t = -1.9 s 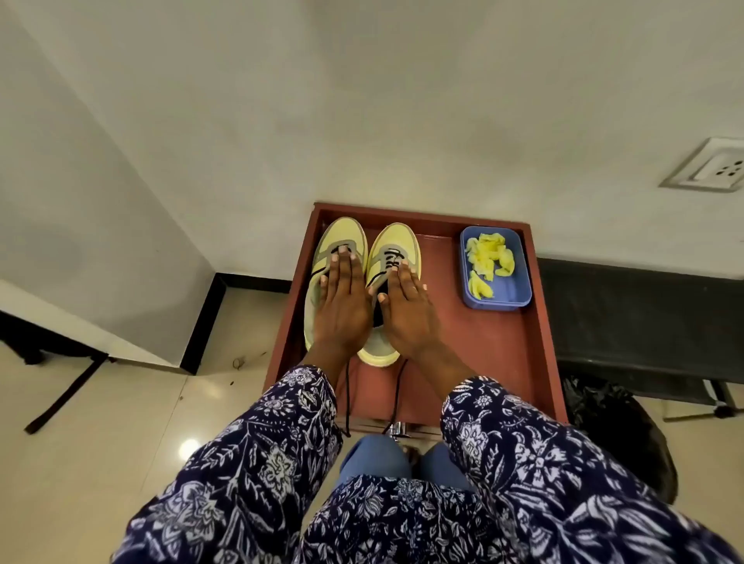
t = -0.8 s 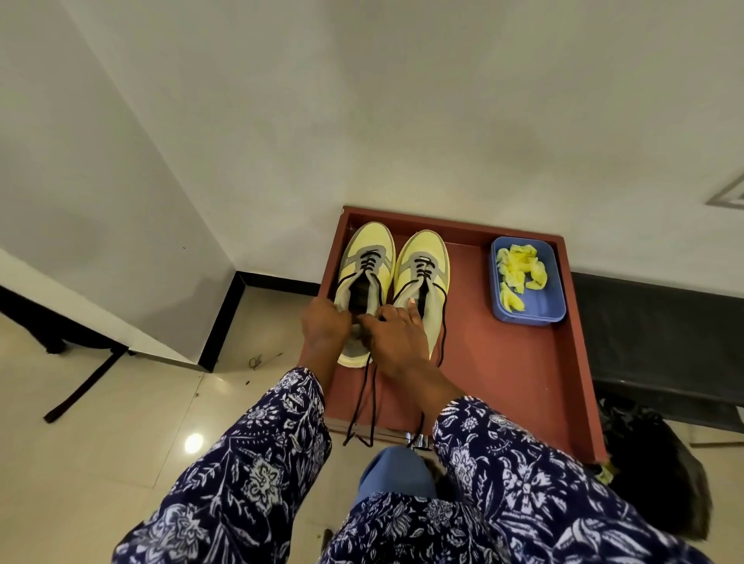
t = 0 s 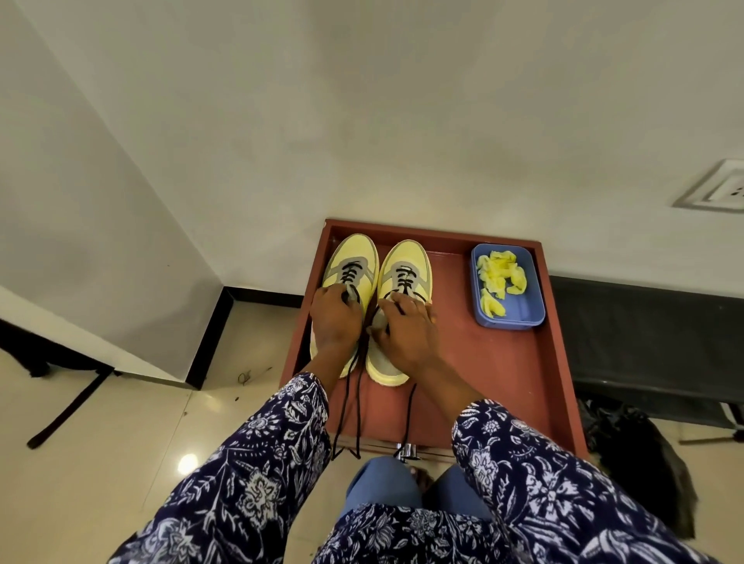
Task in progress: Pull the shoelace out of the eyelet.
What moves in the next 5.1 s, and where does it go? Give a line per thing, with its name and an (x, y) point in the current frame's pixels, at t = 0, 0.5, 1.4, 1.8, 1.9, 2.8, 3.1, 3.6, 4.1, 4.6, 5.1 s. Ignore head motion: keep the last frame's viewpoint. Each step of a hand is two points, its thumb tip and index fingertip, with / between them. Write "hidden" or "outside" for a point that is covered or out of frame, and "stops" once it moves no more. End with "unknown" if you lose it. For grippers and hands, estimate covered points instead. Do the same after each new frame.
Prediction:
yellow and grey sneaker: (345, 298) (346, 304) (346, 304) (346, 304) (346, 304) (346, 304) (346, 304) (346, 304) (349, 301) (347, 304) (358, 314)
yellow and grey sneaker: (400, 305) (404, 307) (414, 314) (442, 319) (448, 319) stops
left hand: (351, 297)/(350, 289) (389, 320)/(383, 331) (406, 332)/(404, 342) (431, 331)/(426, 329) (437, 331)/(432, 328) (434, 333)/(431, 322) (438, 329)/(433, 326) (412, 306)/(408, 300) (323, 297)/(319, 294) (328, 315)/(319, 309) (342, 331)/(335, 324)
right hand: (376, 324)/(382, 297) (397, 328)/(423, 307) (434, 337)/(440, 324) (463, 341)/(466, 331) (467, 340)/(472, 330) (463, 341)/(473, 327) (457, 339)/(471, 330) (441, 312)/(444, 300) (368, 312)/(374, 311) (347, 324)/(355, 320) (371, 340)/(374, 330)

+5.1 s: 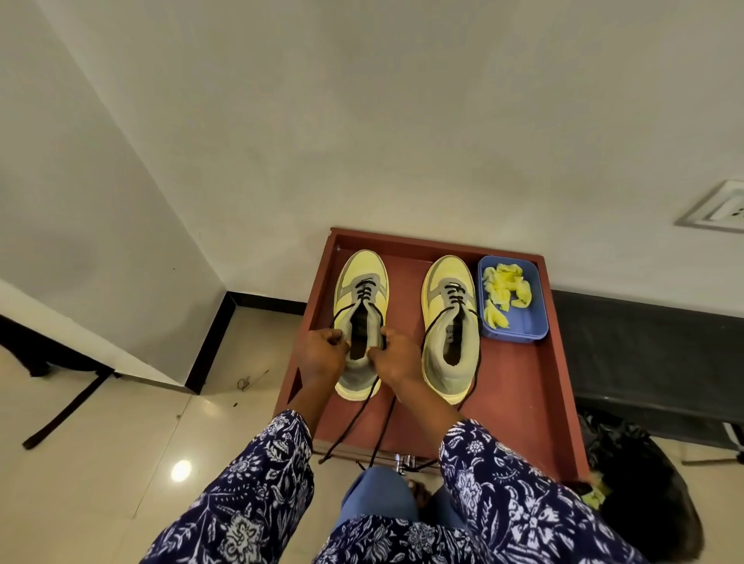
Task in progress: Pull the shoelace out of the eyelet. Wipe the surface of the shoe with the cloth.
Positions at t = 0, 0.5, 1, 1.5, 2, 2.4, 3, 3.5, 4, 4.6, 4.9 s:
yellow and grey sneaker: (360, 322) (380, 335) (383, 341) (382, 343) (382, 336) stops
small yellow cloth: (495, 316) (495, 316) (495, 316) (495, 316) (495, 316) (499, 316) (500, 310) (500, 307) (478, 309) (419, 354) (420, 369)
left hand: (344, 339)/(337, 332) (366, 358)/(358, 349) (368, 363)/(365, 357) (378, 350)/(368, 341) (455, 304)/(455, 291) (498, 316)/(504, 307) (501, 313)/(499, 301) (496, 302)/(495, 288) (478, 306)/(485, 297) (418, 352)/(421, 351) (389, 357)/(394, 357)
right hand: (373, 349)/(376, 339) (400, 369)/(404, 355) (407, 373)/(408, 355) (409, 360)/(405, 353) (481, 322)/(472, 313) (518, 310)/(521, 301) (506, 309)/(499, 308) (518, 306)/(509, 303) (494, 311)/(485, 306) (420, 355)/(422, 355) (424, 375)/(424, 373)

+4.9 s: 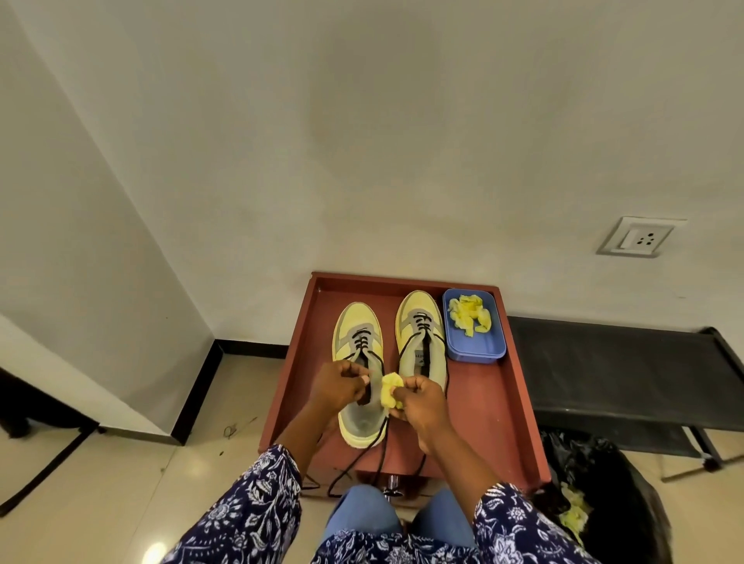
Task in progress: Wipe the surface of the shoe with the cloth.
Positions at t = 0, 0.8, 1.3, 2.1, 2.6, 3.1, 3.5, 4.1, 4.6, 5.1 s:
small yellow cloth: (392, 391) (379, 409) (363, 425) (361, 426) (365, 427) (366, 440) (386, 412) (381, 420) (366, 432) (374, 394)
left hand: (361, 378)/(365, 377) (362, 408)/(365, 396) (360, 401)/(361, 395) (361, 401)/(359, 398) (361, 401)/(360, 395) (359, 401)/(356, 399) (359, 400)/(359, 396) (358, 400)/(358, 395) (357, 412)/(351, 382) (352, 405)/(354, 397)
right hand: (393, 392)/(393, 390) (380, 411)/(380, 405) (365, 427)/(364, 428) (360, 424)/(364, 424) (369, 421)/(371, 418) (369, 438)/(367, 432) (385, 413)/(387, 404) (383, 419)/(378, 410) (365, 431)/(366, 421) (372, 395)/(373, 387)

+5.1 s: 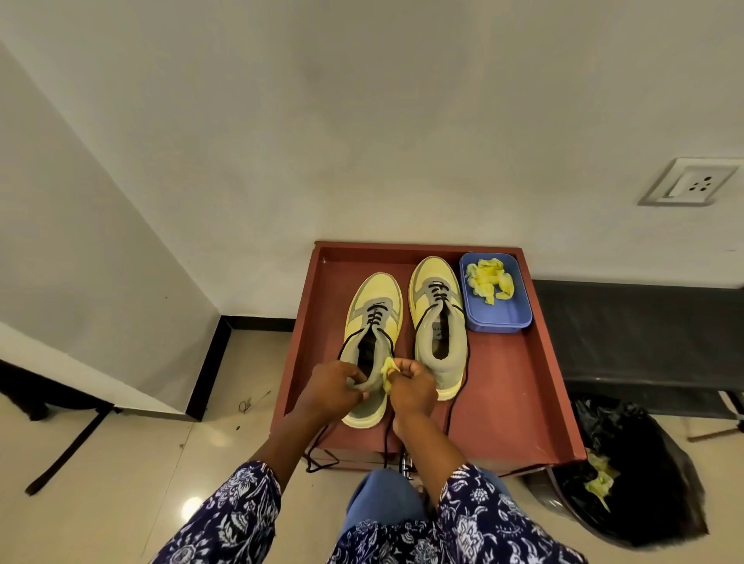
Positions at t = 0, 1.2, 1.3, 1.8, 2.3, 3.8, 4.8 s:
small yellow cloth: (389, 371) (375, 407) (375, 407) (390, 346) (383, 402) (381, 409) (391, 390)
left hand: (368, 386)/(368, 377) (353, 381)/(358, 382) stops
right hand: (389, 373)/(388, 364) (382, 410)/(369, 404) (383, 410)/(370, 405) (395, 354)/(393, 339) (384, 404)/(379, 398) (367, 408)/(366, 413) (386, 398)/(386, 378)

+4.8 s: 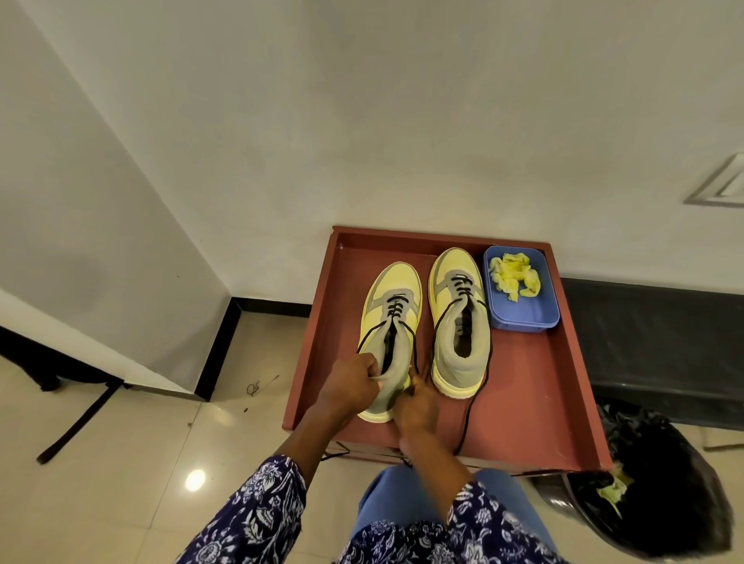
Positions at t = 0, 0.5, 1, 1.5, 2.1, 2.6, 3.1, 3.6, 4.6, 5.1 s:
yellow and grey sneaker: (389, 338) (389, 339) (390, 339) (385, 349) (383, 355) (386, 352) stops
small yellow cloth: (408, 385) (380, 417) (384, 414) (402, 400) (436, 371) (404, 353) (386, 400) (408, 358) (404, 350) (403, 363)
left hand: (373, 379)/(373, 379) (377, 379)/(375, 379) (371, 379)/(371, 381) (352, 388)/(357, 391) (367, 385)/(354, 369) (377, 370)/(355, 336) (376, 375)/(354, 340) (376, 376)/(362, 335) (389, 352)/(385, 348) (377, 367)/(379, 347)
right hand: (403, 393)/(403, 372) (371, 414)/(380, 413) (383, 419)/(379, 408) (404, 403)/(402, 385) (446, 364)/(437, 352) (402, 360)/(400, 343) (380, 409)/(372, 402) (409, 363)/(404, 354) (405, 356)/(402, 341) (396, 374)/(390, 359)

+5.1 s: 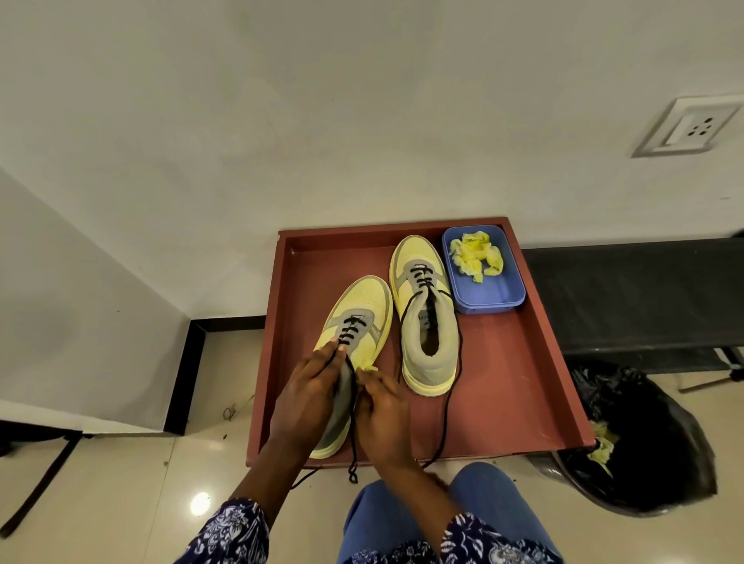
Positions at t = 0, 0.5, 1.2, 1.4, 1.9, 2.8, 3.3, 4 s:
small yellow cloth: (369, 371) (362, 340) (359, 334) (378, 310) (377, 353) (373, 352) (367, 352) (371, 319)
left hand: (341, 381)/(341, 358) (342, 364)/(342, 354) (338, 376)/(341, 355) (337, 376)/(343, 355) (341, 378)/(343, 356) (327, 384)/(331, 364) (329, 383)/(327, 367) (324, 388)/(329, 366)
right hand: (363, 385)/(355, 369) (362, 346)/(359, 334) (368, 343)/(359, 334) (379, 334)/(371, 314) (380, 361)/(376, 345) (375, 356)/(372, 338) (370, 366)/(366, 347) (364, 326)/(370, 313)

